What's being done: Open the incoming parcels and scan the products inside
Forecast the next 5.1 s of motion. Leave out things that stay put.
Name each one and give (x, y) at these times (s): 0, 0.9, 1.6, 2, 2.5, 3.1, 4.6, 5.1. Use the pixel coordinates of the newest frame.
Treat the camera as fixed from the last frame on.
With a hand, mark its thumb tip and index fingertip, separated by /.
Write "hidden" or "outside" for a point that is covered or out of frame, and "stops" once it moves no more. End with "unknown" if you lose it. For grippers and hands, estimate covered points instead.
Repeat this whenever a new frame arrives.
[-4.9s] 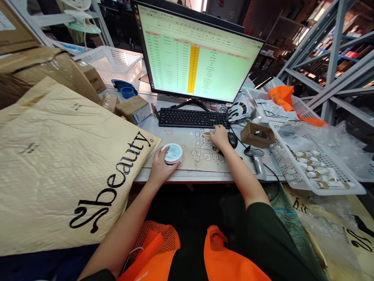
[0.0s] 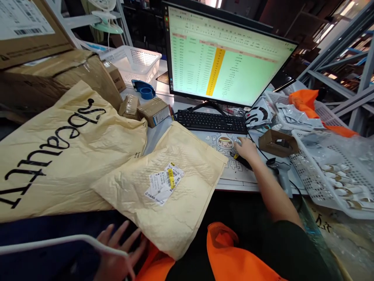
black and yellow utility knife: (242, 160) (256, 156) (154, 162) (237, 135) (235, 154) stops
yellow Sbeauty padded mailer: (164, 187) (141, 128) (130, 158) (118, 160) (132, 170) (126, 190) (125, 202) (171, 186)
left hand: (137, 243)/(143, 237) (34, 119)/(45, 99) (19, 202)/(32, 196) outside (122, 172)/(104, 167) (152, 190)/(131, 194) unknown
right hand: (234, 143)/(237, 138) (259, 169)/(253, 153) (168, 173)/(160, 148) (240, 137)/(240, 136) (148, 188)/(135, 162) (137, 196)/(149, 180) (193, 162)/(196, 137) (222, 163)/(217, 167)

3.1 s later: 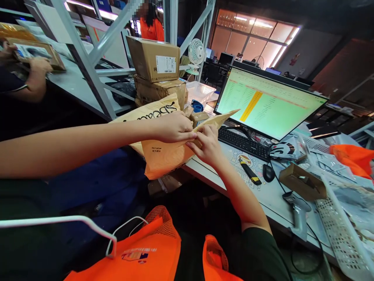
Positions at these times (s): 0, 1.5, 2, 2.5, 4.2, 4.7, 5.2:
yellow Sbeauty padded mailer: (172, 148) (168, 156) (195, 161) (178, 194) outside outside outside
white and yellow product pouch: hidden hidden hidden (180, 125) hidden (198, 159) (205, 166)
white and yellow product pouch: hidden hidden hidden hidden hidden (196, 138) (186, 143)
right hand: (186, 142)/(192, 140) (217, 140)/(223, 131) (235, 149)/(231, 158) (239, 187)/(237, 197) outside unknown

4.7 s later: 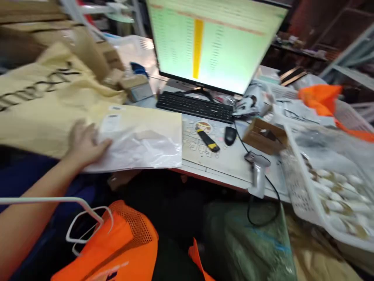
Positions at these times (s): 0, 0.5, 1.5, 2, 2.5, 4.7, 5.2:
gray barcode scanner: (258, 170) (258, 170) (149, 131) (119, 102) (246, 158) (248, 157) (217, 152)
yellow Sbeauty padded mailer: (50, 101) (50, 101) (50, 101) (50, 101) (50, 101) (68, 115) (90, 110)
white and yellow product pouch: (137, 140) (146, 146) (144, 156) (144, 157) (131, 139) hidden hidden
white and yellow product pouch: (120, 112) (105, 123) (105, 123) (105, 123) (126, 132) hidden hidden
left hand: (108, 136)/(93, 124) (132, 136)/(128, 123) (129, 155)/(133, 143) (119, 149)/(117, 134) (97, 123)/(87, 113) (33, 142)/(47, 131) outside

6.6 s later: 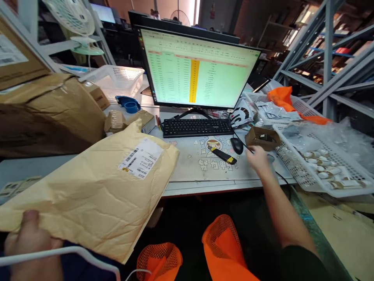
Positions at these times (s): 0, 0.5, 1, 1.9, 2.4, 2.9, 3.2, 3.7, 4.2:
gray barcode scanner: (269, 158) (267, 167) stops
black and yellow utility knife: (223, 155) (223, 155) (220, 153) (238, 146) (236, 160) stops
yellow Sbeauty padded mailer: hidden hidden (107, 168) (135, 196) (123, 202) (151, 202) (157, 205) (164, 190) (171, 205)
bundle of white and yellow product pouches: hidden hidden hidden hidden hidden hidden (169, 191) (172, 183) (187, 159)
right hand: (246, 149)/(247, 148) (213, 130)/(217, 129) (224, 159)/(225, 152) (239, 150)/(240, 145) (141, 170)/(142, 150) (190, 214)/(203, 209) (193, 212)/(190, 203) (172, 187)/(173, 187) (231, 152)/(224, 153)

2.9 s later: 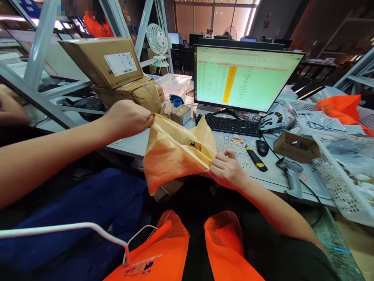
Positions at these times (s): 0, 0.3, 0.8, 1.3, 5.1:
gray barcode scanner: (292, 173) (292, 173) (292, 173) (292, 173) (285, 168)
yellow Sbeauty padded mailer: (178, 152) (182, 155) (187, 152) (189, 168) hidden
bundle of white and yellow product pouches: hidden (190, 149) (193, 152) (206, 128) (183, 148)
left hand: (159, 119)/(146, 126) (169, 122)/(157, 131) (166, 162)/(168, 145) (160, 157)/(157, 169) (166, 139)/(163, 137)
right hand: (201, 168)/(211, 172) (203, 167)/(202, 164) (193, 155)/(193, 157) (239, 126)/(234, 129) (275, 169)/(280, 172)

